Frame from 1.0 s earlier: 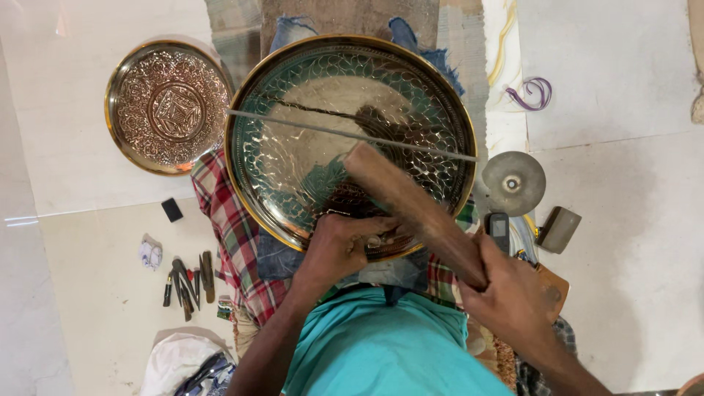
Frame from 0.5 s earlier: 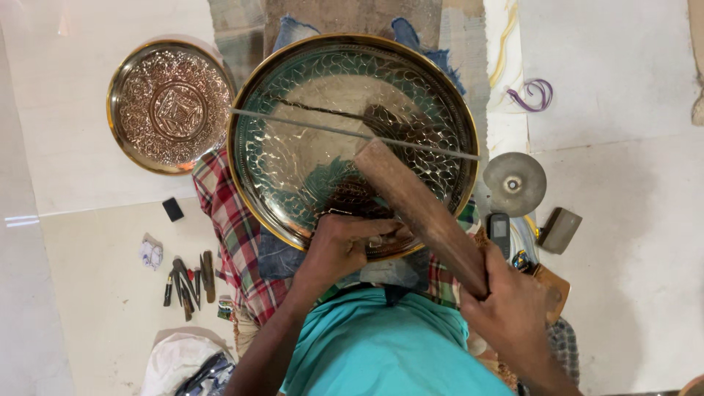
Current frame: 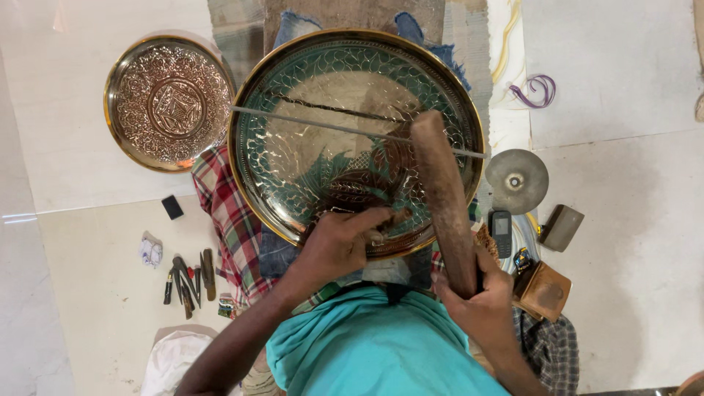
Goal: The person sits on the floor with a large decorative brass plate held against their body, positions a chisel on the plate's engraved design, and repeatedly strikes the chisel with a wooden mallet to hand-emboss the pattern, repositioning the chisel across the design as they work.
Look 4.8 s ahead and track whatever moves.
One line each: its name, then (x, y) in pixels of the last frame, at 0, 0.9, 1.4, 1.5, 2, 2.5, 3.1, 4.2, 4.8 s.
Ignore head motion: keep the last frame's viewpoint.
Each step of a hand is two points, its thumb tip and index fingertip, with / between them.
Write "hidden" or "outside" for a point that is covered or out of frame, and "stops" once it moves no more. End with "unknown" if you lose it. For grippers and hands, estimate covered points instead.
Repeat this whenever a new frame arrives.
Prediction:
wooden mallet: (445, 204) (439, 190) (428, 202) (447, 196) (425, 205) (428, 206) (436, 202) (448, 199) (425, 210)
left hand: (366, 234)/(391, 212) (378, 241)/(398, 212) (368, 237)/(399, 212) (374, 239)/(400, 212) (367, 238)/(398, 215) (377, 242)/(399, 217) stops
right hand: (438, 276)/(452, 250) (462, 261)/(480, 241) (467, 274)/(482, 243) (462, 274)/(478, 247) (455, 268)/(472, 244) (460, 270)/(477, 247) (454, 267)/(470, 243) (452, 271)/(465, 251) (454, 274)/(464, 242)

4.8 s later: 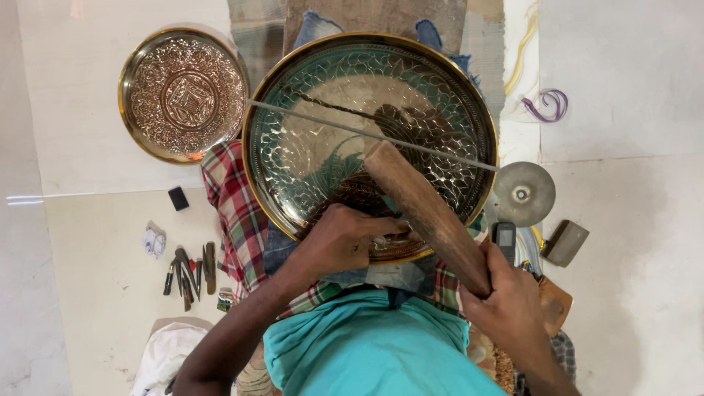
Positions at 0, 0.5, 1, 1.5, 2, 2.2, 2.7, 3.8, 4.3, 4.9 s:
wooden mallet: (431, 217) (443, 217) (523, 222) (469, 215) (471, 218) (469, 221) (472, 221) (389, 148) (361, 180) (354, 153)
small metal chisel: (380, 240) (380, 240) (382, 240) (381, 239) (382, 240) (381, 240) (379, 202) (378, 206) (367, 214) (372, 208)
left hand: (379, 244)/(406, 223) (389, 251)/(405, 227) (384, 245)/(406, 225) (380, 244)/(404, 228) (372, 240)/(409, 225) (370, 243)/(409, 225) (370, 212)/(386, 191) (359, 203)/(380, 191) (348, 208)/(371, 201) (346, 207)/(369, 203)
right hand: (458, 283)/(469, 252) (454, 278)/(473, 251) (458, 277)/(480, 248) (452, 275)/(473, 251) (459, 275)/(479, 254) (453, 281)/(474, 260) (438, 291)/(457, 269) (450, 246)/(459, 209) (459, 253)/(465, 207) (459, 246)/(461, 213)

